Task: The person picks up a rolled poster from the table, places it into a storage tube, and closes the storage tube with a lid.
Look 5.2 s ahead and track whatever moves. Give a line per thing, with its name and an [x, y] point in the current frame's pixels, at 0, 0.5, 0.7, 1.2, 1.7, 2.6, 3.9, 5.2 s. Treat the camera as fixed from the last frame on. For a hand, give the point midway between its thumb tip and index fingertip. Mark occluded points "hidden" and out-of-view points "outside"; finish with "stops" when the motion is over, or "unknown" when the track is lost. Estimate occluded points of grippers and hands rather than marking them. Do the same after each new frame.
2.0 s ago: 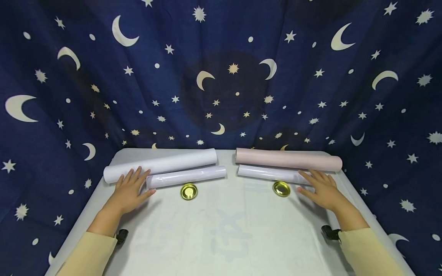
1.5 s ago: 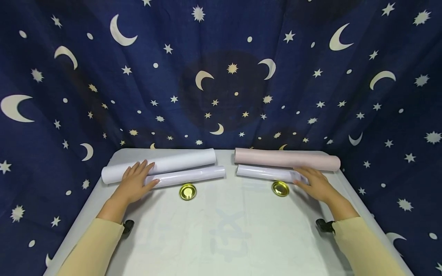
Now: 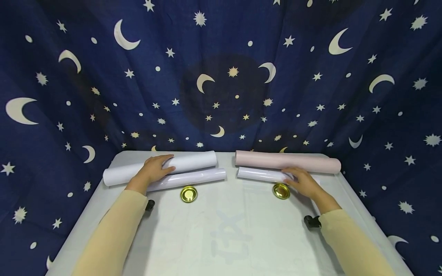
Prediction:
white storage tube: [162, 167] [161, 166] [161, 166] [161, 167] [155, 167] [145, 177] [157, 190] [163, 194]
rolled glossy poster: [279, 176] [279, 176] [279, 177] [280, 177] [281, 177] [281, 177] [268, 177] [249, 182]
left hand: [180, 161] [179, 163] [179, 163] [179, 165] [172, 162] [164, 173] [173, 188] [181, 193]
right hand: [291, 175] [290, 176] [290, 177] [293, 177] [294, 178] [296, 179] [283, 177] [273, 182]

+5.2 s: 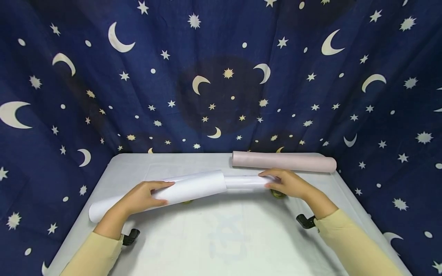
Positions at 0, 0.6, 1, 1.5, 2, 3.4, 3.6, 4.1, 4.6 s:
rolled glossy poster: [246, 182] [240, 184] [237, 184] [237, 183] [239, 184] [251, 181] stops
left hand: [178, 194] [181, 194] [184, 195] stops
right hand: [270, 182] [263, 183] [259, 184] [253, 183] [248, 185] [272, 174] [275, 173] [279, 175] [279, 177]

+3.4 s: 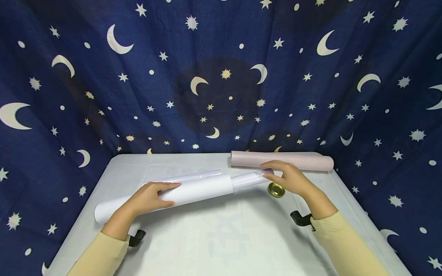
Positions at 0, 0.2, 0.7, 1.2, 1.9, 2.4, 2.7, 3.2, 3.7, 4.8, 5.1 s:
rolled glossy poster: [249, 180] [249, 180] [249, 180] [250, 181] [248, 183] [245, 184] [243, 185] [241, 186] [239, 187] hidden hidden
right hand: [269, 173] [273, 172] [277, 173] [276, 176] [269, 180] [261, 182] [256, 184] [250, 186] [245, 187] [251, 184] [261, 183]

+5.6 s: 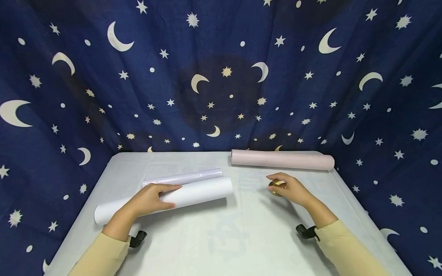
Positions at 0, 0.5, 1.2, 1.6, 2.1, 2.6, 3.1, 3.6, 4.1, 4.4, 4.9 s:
white storage tube: [164, 198] [163, 198] [161, 197] [162, 197] [163, 197] [164, 197] [165, 197] [165, 196] [166, 195] [166, 195] [170, 219]
gold metal lid: [276, 187] [276, 187] [276, 188] [276, 187] [276, 187] [276, 187] [276, 185] [271, 182] [265, 179] [260, 179] [252, 180]
right hand: [275, 183] [283, 183] [283, 186] [281, 187] [279, 188] [280, 187] [280, 186] [275, 182] [269, 180] [266, 178] [257, 180]

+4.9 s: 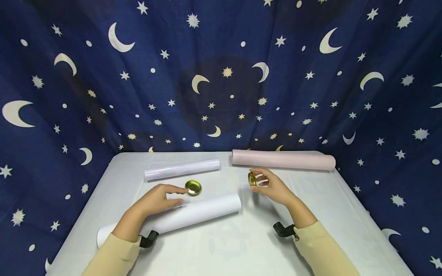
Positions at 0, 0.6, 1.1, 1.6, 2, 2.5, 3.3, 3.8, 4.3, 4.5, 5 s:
white storage tube: [171, 219] [170, 210] [170, 209] [170, 208] [170, 205] [170, 197] [176, 193] [177, 195] [177, 196] stops
gold metal lid: [252, 179] [254, 180] [254, 181] [254, 181] [254, 181] [253, 179] [251, 173] [245, 174] [243, 175] [243, 176] [244, 182]
left hand: [192, 198] [190, 203] [184, 207] [185, 206] [185, 203] [183, 195] [186, 193] [187, 195] [187, 196] stops
right hand: [258, 180] [260, 180] [260, 181] [259, 181] [260, 181] [258, 178] [257, 173] [252, 173] [249, 175] [248, 177] [249, 183]

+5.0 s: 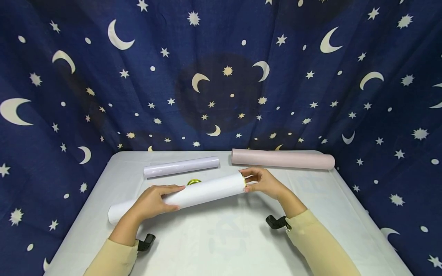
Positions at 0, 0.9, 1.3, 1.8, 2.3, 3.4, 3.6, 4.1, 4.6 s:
white storage tube: [178, 198] [177, 197] [177, 197] [177, 198] [177, 197] [160, 165] [156, 162] stops
left hand: [188, 198] [188, 197] [189, 198] [189, 198] [188, 197] [172, 165] [169, 161] [168, 158] [170, 157]
right hand: [249, 182] [246, 180] [247, 180] [246, 181] [246, 181] [270, 167] [273, 166] [284, 158] [285, 154]

